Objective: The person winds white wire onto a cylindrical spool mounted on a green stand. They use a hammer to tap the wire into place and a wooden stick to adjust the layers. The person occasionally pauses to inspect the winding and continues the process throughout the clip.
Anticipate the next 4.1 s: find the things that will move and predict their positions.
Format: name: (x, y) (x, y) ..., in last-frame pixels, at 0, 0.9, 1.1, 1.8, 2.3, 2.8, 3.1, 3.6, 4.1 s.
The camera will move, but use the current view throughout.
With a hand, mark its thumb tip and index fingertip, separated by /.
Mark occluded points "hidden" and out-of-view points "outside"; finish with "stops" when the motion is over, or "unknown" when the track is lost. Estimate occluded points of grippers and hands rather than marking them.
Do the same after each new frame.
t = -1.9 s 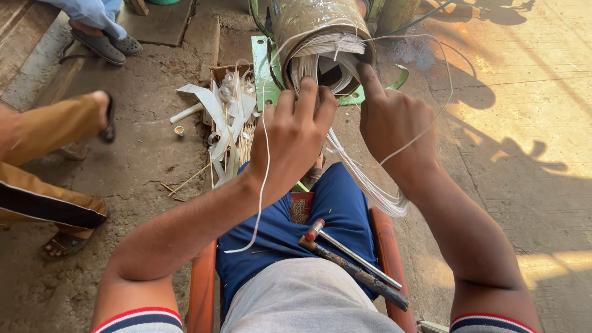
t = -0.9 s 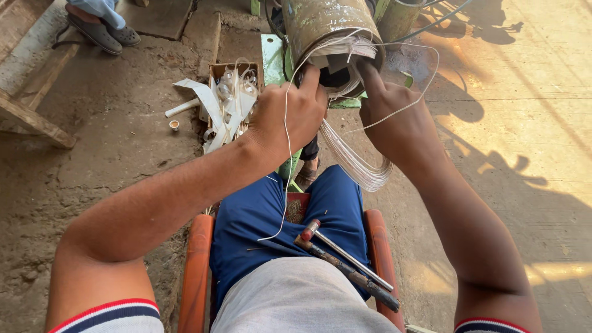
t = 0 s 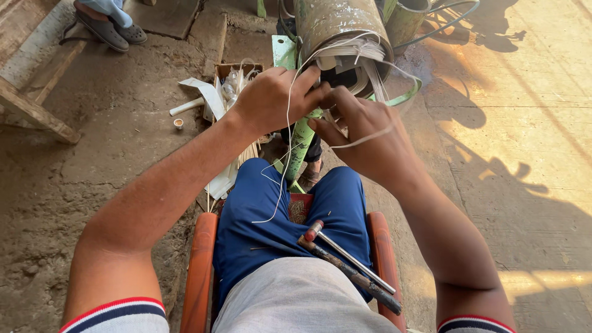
coil of white wire: (370, 88) (365, 162) (367, 162) (362, 149) (356, 132) (348, 102) (352, 105) (353, 101) (351, 100)
left hand: (316, 93)/(316, 86) (317, 122)/(317, 93) (321, 127)/(319, 105) (311, 111)/(320, 98) (325, 112)/(331, 110) (316, 99)/(327, 90) (311, 111)/(327, 93) (314, 109)/(331, 90) (316, 112)/(331, 90)
right hand: (313, 123)/(327, 108) (386, 136)/(369, 112) (366, 131)/(361, 109) (367, 125)/(358, 96) (372, 108)/(374, 99) (364, 88)/(360, 76) (380, 109)/(383, 87) (379, 93)/(379, 79) (373, 90)/(366, 64)

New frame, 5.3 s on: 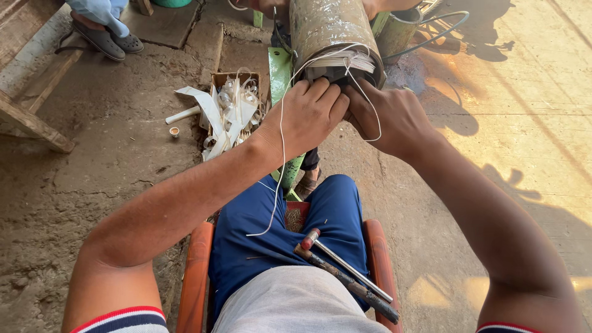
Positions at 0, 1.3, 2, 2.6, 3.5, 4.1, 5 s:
metal cylindrical spool (motor housing): (334, 37) (334, 37) (346, 41) (338, 44) (334, 45) (334, 52) (346, 63)
coil of white wire: (340, 79) (338, 100) (335, 94) (359, 92) (300, 67) (323, 100) (341, 109)
left hand: (333, 113)/(334, 98) (320, 112)/(329, 89) (264, 50)/(261, 45) (265, 55)/(264, 29) (362, 149)/(367, 127) (295, 105)/(306, 94) (319, 117)/(328, 106)
right hand: (345, 112)/(348, 86) (338, 118)/(340, 93) (336, 113)/(352, 88) (372, 102)/(371, 81) (375, 143)/(376, 133) (341, 123)/(333, 98) (338, 118)/(340, 109)

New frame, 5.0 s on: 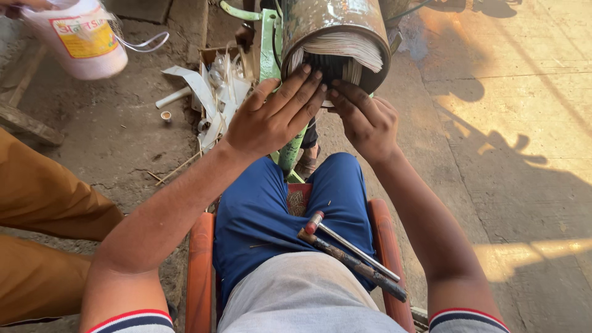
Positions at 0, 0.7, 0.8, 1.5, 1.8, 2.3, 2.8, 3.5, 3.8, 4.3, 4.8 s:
metal cylindrical spool (motor housing): (334, 35) (324, 36) (312, 35) (326, 25) (324, 24) (325, 28) (291, 40) stops
coil of white wire: (331, 88) (316, 72) (290, 52) (337, 78) (341, 82) (327, 87) (336, 74) stops
left hand: (309, 98)/(317, 85) (350, 99)/(342, 81) (330, 99)/(319, 82) (248, 34)/(245, 16) (314, 92)/(324, 75) (299, 93)/(311, 72) (287, 111)/(312, 90) (199, 228)/(193, 225) (216, 223)/(213, 220) (231, 206)/(230, 202) (232, 200)/(233, 202)
right hand: (330, 98)/(331, 88) (380, 170)/(388, 165) (395, 169)/(403, 165) (371, 107)/(370, 91) (353, 90)/(348, 70) (339, 97)/(330, 74) (354, 107)/(361, 79) (407, 197)/(407, 197) (421, 199)/(419, 204) (432, 208)/(432, 217) (432, 207)/(430, 217)

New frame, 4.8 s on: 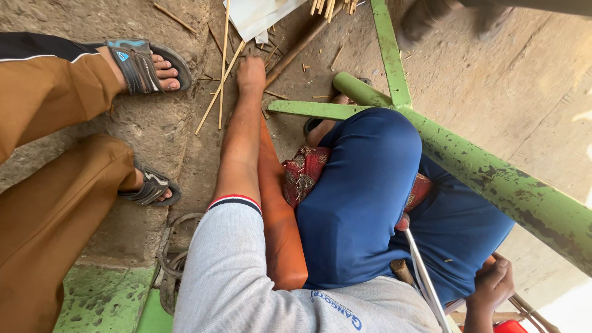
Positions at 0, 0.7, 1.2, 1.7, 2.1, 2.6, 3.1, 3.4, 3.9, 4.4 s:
red-tipped hammer with steel handle: (418, 264) (418, 264) (418, 264) (418, 264) (418, 264) (418, 264) (418, 264) (418, 264) (379, 244) (465, 308)
small bunch of wooden sticks: (252, 61) (323, 167) outside hidden hidden hidden hidden hidden hidden hidden
left hand: (256, 61)/(256, 64) (333, 187)/(335, 169) outside unknown
right hand: (506, 261)/(485, 254) (502, 233)/(516, 224) outside unknown

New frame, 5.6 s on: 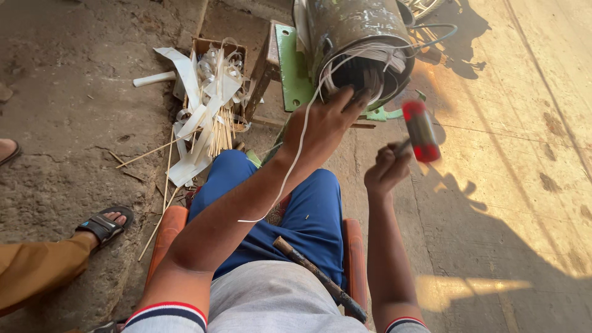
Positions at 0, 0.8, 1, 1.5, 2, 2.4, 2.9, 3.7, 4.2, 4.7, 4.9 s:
red-tipped hammer with steel handle: (413, 139) (390, 151) (404, 128) (384, 105) (392, 103) (417, 155) (421, 199) (415, 177) (424, 167) (450, 189) (406, 254)
right hand: (390, 146)/(387, 144) (384, 137)/(385, 135) (387, 139)/(387, 136) (383, 137)/(388, 135) (390, 132)/(393, 136) (396, 171)/(393, 170) (420, 189)/(452, 185) (440, 190)/(417, 184) (451, 162)/(426, 174) (476, 183)/(450, 190) (359, 233)/(365, 243)

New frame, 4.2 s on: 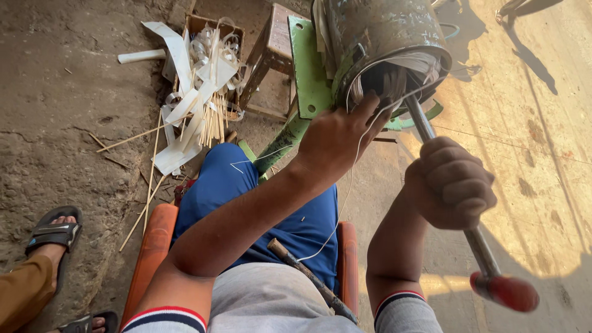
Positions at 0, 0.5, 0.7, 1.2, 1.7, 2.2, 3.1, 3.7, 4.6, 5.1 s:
metal cylindrical spool (motor housing): (385, 48) (385, 48) (385, 48) (385, 48) (385, 48) (385, 48) (392, 64) (383, 51) stops
red-tipped hammer with steel handle: (458, 203) (476, 224) (417, 281) (287, 261) (297, 285) stops
small bunch of wooden sticks: hidden hidden hidden (263, 195) (294, 219) (282, 141) (411, 62) (398, 66) (381, 78) (381, 85)
thin wooden stick: hidden hidden hidden hidden (316, 218) (403, 179) (378, 102) (393, 94) (372, 101) (373, 108)
left hand: (361, 127)/(373, 102) (350, 122)/(385, 96) (348, 135)/(379, 113) (269, 192)/(284, 184) (302, 216)/(311, 206) (294, 151)/(290, 137) (409, 69)/(434, 47) (396, 70)/(422, 49) (391, 72)/(417, 49) (395, 76)/(417, 54)
right hand: (480, 196)/(447, 201) (501, 216)/(467, 217) (366, 251)/(369, 260) (294, 273)/(294, 261) (329, 216)/(341, 195) (424, 209)/(435, 210) (379, 130)/(382, 138) (415, 115)/(406, 120) (370, 123)/(376, 132) (366, 139)/(377, 143)

